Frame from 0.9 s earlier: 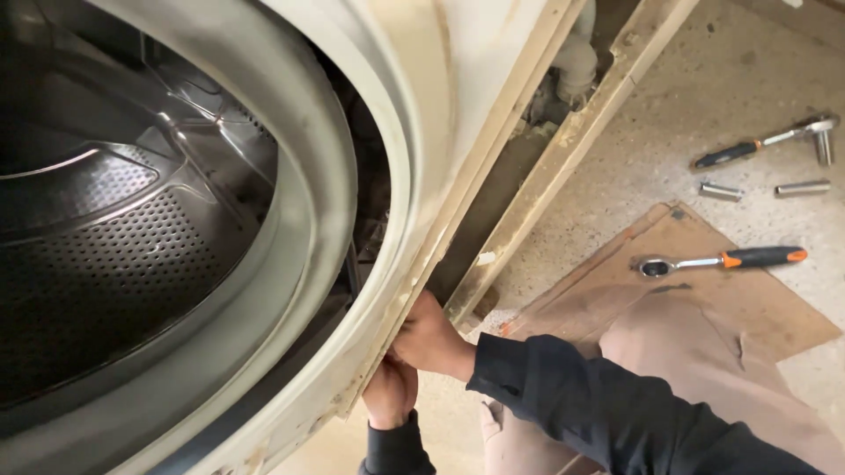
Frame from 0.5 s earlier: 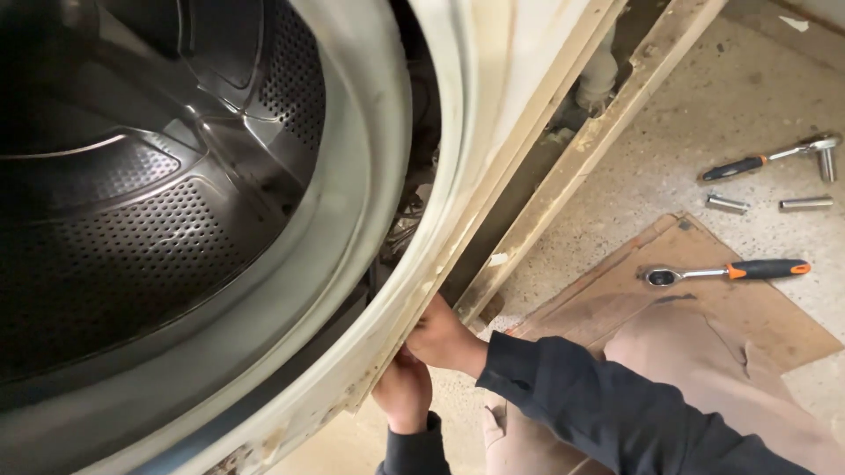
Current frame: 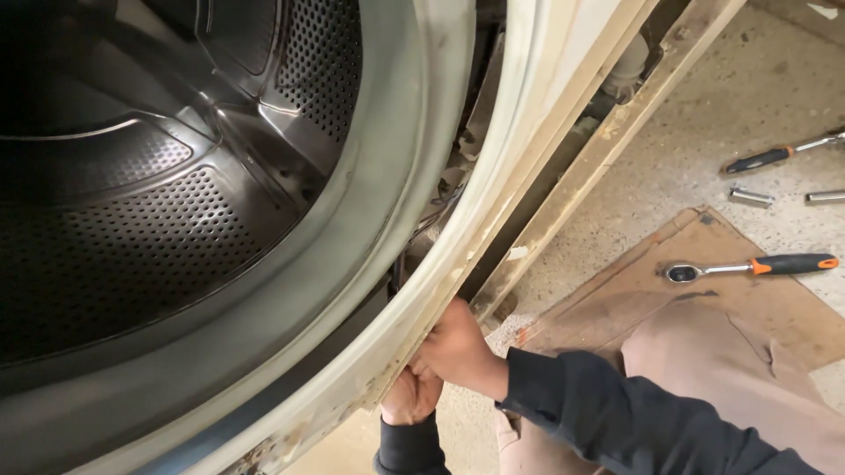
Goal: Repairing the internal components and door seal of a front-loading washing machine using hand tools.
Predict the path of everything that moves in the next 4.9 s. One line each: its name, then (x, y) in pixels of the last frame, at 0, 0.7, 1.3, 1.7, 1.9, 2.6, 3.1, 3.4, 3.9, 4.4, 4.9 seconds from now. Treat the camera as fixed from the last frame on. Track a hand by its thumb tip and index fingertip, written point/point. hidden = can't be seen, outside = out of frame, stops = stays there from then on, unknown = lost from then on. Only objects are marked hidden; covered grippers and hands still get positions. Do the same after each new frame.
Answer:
grey rubber door seal: (393, 165) (393, 165) (393, 165) (393, 165) (393, 165) (393, 165) (340, 134) (340, 123) (348, 141) (363, 129) (370, 117)
long chrome socket wrench: (395, 277) (391, 277) (389, 266) (385, 273) (379, 280) (378, 199) (376, 204) (377, 208) (377, 213) (379, 219) (388, 192)
left hand: (391, 337)/(407, 338) (398, 340)/(405, 327) (387, 338)/(406, 330) (396, 337)/(406, 330) (394, 341)/(377, 327) (462, 169)/outside (335, 110)/(280, 25) (374, 114)/(313, 45) (381, 119)/(321, 134) (403, 151)/(365, 97) (402, 173)/(358, 72)
right hand: (402, 328)/(395, 318) (403, 327)/(393, 313) (398, 323)/(393, 313) (400, 319)/(394, 304) (397, 325)/(387, 312) (392, 304)/(383, 298) (404, 294)/(385, 285) (398, 293)/(380, 288) (396, 288)/(368, 296) (394, 282)/(356, 302) (403, 274)/(378, 282)

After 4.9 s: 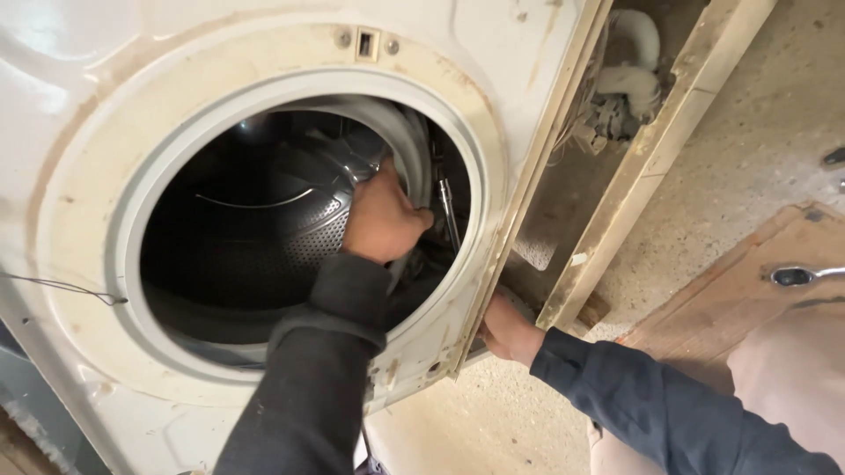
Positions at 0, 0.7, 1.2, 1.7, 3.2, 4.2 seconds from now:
long chrome socket wrench: (452, 224) (444, 230) (443, 231) (441, 229) (442, 227) (555, 345)
left hand: (429, 218)/(398, 161) (433, 216)/(416, 162) (429, 219)/(411, 164) stops
right hand: (467, 287)/(451, 294) (462, 290)/(444, 300) (457, 293)/(436, 303) (459, 286)/(442, 300) (459, 296)/(444, 302) (613, 366)/(633, 393)

